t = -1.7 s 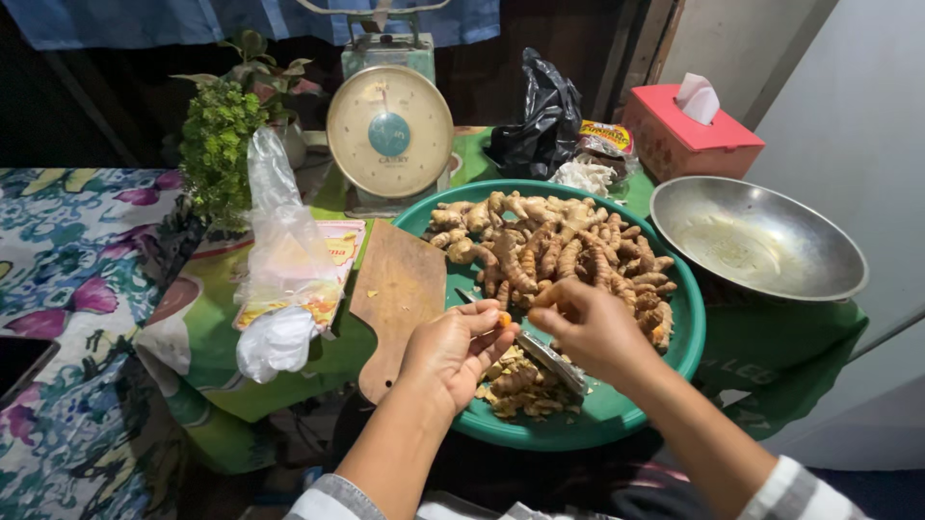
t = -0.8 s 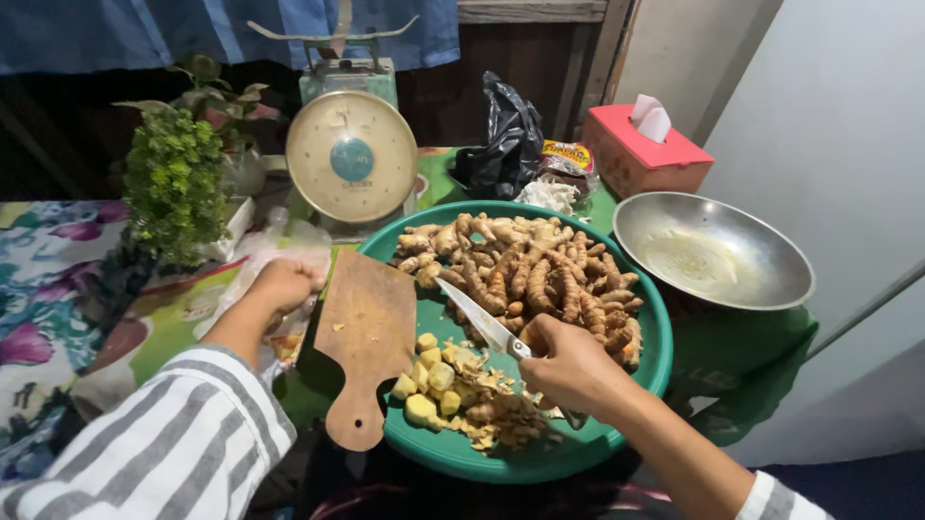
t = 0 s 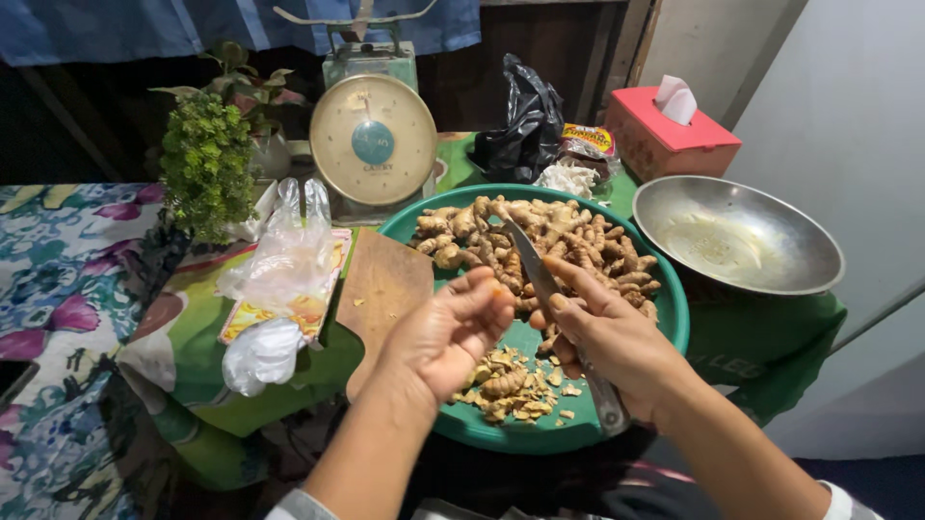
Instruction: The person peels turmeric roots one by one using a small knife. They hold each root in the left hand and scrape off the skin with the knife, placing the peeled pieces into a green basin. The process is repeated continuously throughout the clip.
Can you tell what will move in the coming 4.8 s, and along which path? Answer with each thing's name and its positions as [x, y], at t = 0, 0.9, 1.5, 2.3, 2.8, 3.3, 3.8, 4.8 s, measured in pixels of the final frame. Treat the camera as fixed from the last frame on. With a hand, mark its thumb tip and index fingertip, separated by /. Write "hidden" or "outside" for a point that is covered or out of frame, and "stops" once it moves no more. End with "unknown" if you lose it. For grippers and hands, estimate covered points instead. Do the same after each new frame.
small knife: [561, 318] [532, 336] [528, 327] [556, 355] [566, 357] [520, 346] [526, 337] [552, 359]
small turmeric piece: [499, 289] [508, 310] [510, 308] [529, 326] [512, 327] [497, 321] [516, 329] [519, 331]
left hand: [483, 285]/[481, 275] [494, 319]/[493, 311] [500, 321]/[504, 311] [509, 331]/[518, 321] [502, 329]/[508, 317] [487, 337]/[484, 324] [499, 340]/[497, 326] [506, 337]/[505, 325]
right hand: [555, 304]/[543, 262] [539, 351]/[520, 307] [541, 344]/[519, 315] [545, 331]/[525, 329] [561, 325]/[542, 344] [525, 358]/[506, 318] [533, 349]/[511, 330] [544, 332]/[524, 329]

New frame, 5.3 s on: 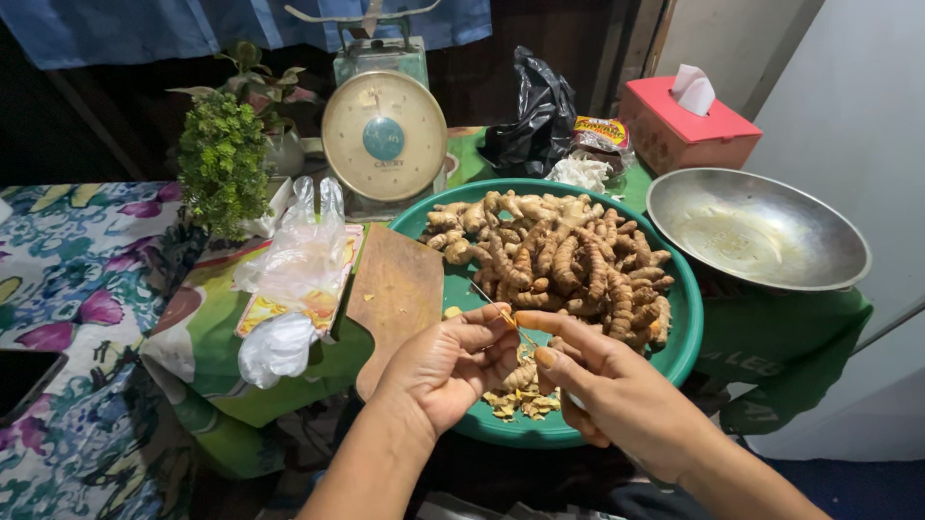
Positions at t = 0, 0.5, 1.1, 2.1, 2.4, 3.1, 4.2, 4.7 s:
small knife: [538, 351] [541, 350] [570, 360] [532, 340] [564, 360] [526, 343] [601, 348] [600, 360]
small turmeric piece: [506, 318] [517, 319] [513, 332] [521, 325] [522, 330] [503, 313] [442, 315] hidden
left hand: [490, 333]/[497, 313] [505, 334]/[512, 320] [502, 330]/[510, 319] [504, 335]/[508, 325] [507, 333]/[514, 318] [492, 329]/[490, 312] [441, 322]/[439, 301] [456, 367]/[467, 360]
right hand: [539, 350]/[514, 319] [544, 346]/[517, 322] [571, 326]/[544, 321] [538, 341]/[516, 328] [559, 323]/[534, 322] [534, 351]/[510, 319] [598, 320]/[591, 330] [598, 319]/[585, 338]

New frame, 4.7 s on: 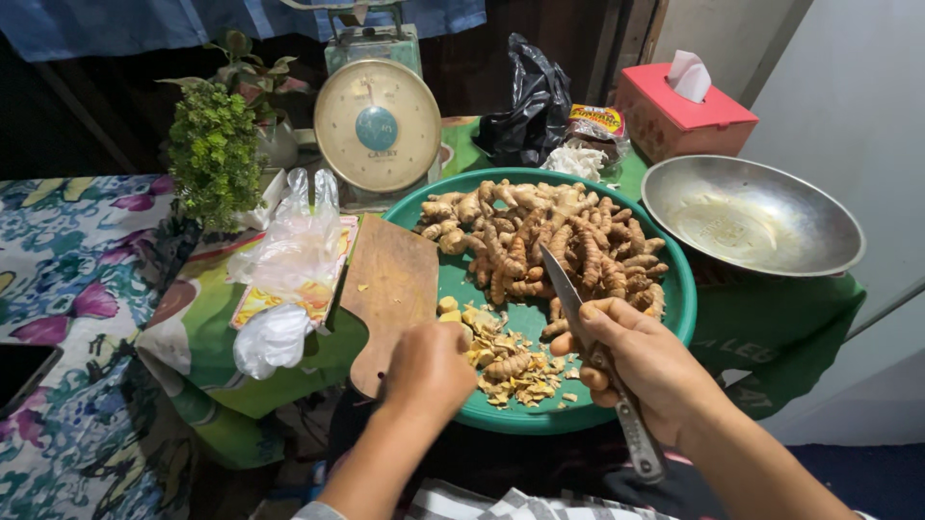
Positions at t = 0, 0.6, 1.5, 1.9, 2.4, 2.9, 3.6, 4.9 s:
small knife: [593, 347] [601, 348] [541, 336] [540, 328] [535, 319] [549, 322] [547, 319] [556, 340]
curved turmeric root: [507, 367] [511, 323] [506, 288] [510, 291] [512, 296] [518, 292] [523, 301] [517, 312]
left hand: [450, 357]/[461, 349] [518, 330]/[518, 322] [492, 300]/[495, 275] [499, 299]/[503, 279] [504, 306]/[509, 282] [505, 295]/[506, 278] [511, 300]/[509, 285] [504, 307]/[506, 291]
right hand: [590, 306]/[578, 325] [593, 308]/[576, 318] [540, 334]/[521, 291] [541, 332]/[516, 301] [537, 330]/[515, 299] [551, 325]/[527, 287] [550, 325]/[532, 299] [537, 312]/[526, 309]

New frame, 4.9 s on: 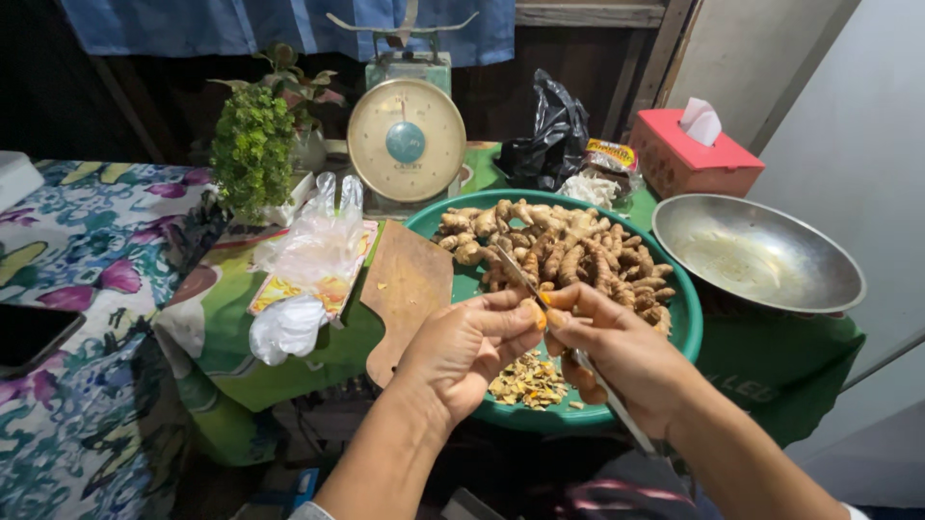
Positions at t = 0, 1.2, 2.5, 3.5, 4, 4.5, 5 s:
small knife: [569, 344] [577, 348] [560, 342] [567, 342] [567, 349] [533, 330] [558, 345]
curved turmeric root: [536, 311] [518, 290] [526, 306] [531, 303] [509, 292] [493, 282] [500, 286]
left hand: [521, 309]/[522, 296] [516, 306]/[510, 284] [515, 307]/[513, 291] [519, 300]/[522, 287] [503, 299]/[504, 287] [487, 298]/[496, 274] [506, 295]/[511, 281]
right hand: [552, 315]/[542, 313] [558, 316]/[536, 286] [549, 323]/[533, 295] [558, 331]/[537, 290] [563, 311]/[537, 296] [532, 330]/[516, 289] [543, 327]/[523, 290]

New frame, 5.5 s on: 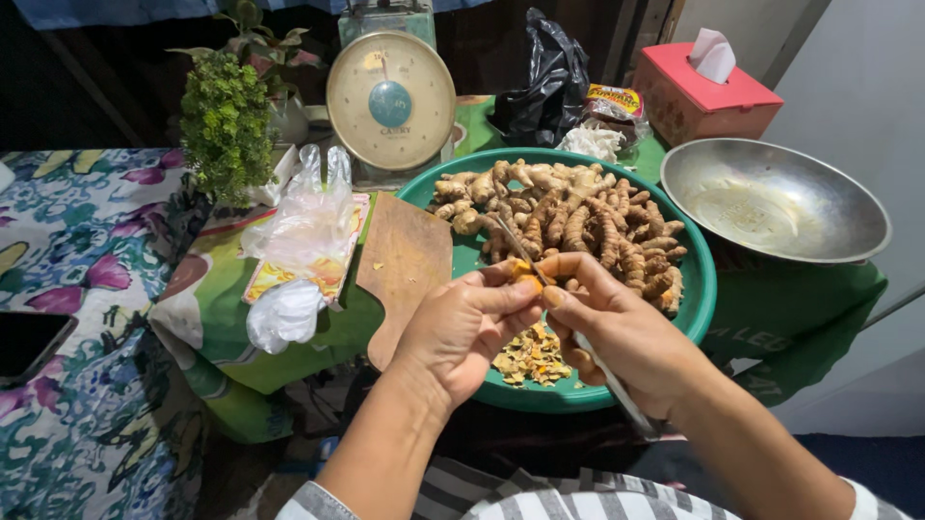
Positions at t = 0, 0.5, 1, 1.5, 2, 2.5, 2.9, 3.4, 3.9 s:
small knife: [567, 321] [568, 324] [581, 331] [578, 342] [549, 337] [530, 306] [520, 299] [557, 324] [561, 321]
curved turmeric root: [526, 277] [520, 274] [529, 278] [505, 280] [481, 276] [497, 279] [488, 271] [511, 276] [527, 296]
left hand: [523, 284]/[521, 271] [520, 285]/[516, 276] [513, 288]/[516, 261] [496, 293]/[487, 268] [485, 292]/[470, 268] [500, 289]/[484, 271] [491, 284]/[482, 261] [507, 291]/[504, 272] [517, 298]/[523, 280]
right hand: [547, 291]/[535, 279] [545, 291]/[534, 280] [569, 281]/[549, 284] [555, 305]/[542, 280] [530, 324]/[515, 279] [528, 313]/[513, 289] [529, 319]/[511, 284] [540, 299]/[528, 283] [544, 293]/[527, 286]

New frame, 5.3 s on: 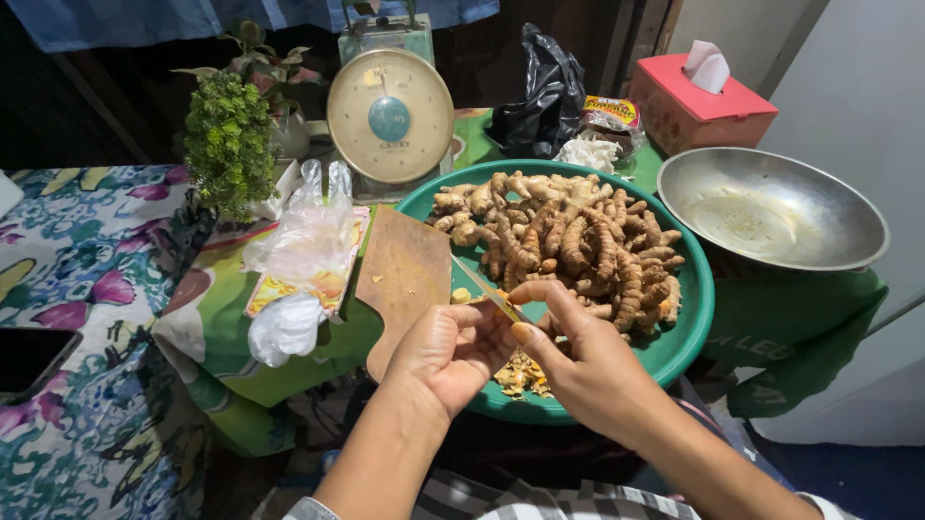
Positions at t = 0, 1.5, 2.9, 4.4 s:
small knife: [520, 321] [534, 331] [563, 335] [549, 350]
curved turmeric root: [500, 300] [499, 310] [497, 319] [492, 323]
right hand: [511, 331]/[508, 302] [531, 336]/[505, 303] [557, 321]/[531, 288] [537, 336]/[512, 301]

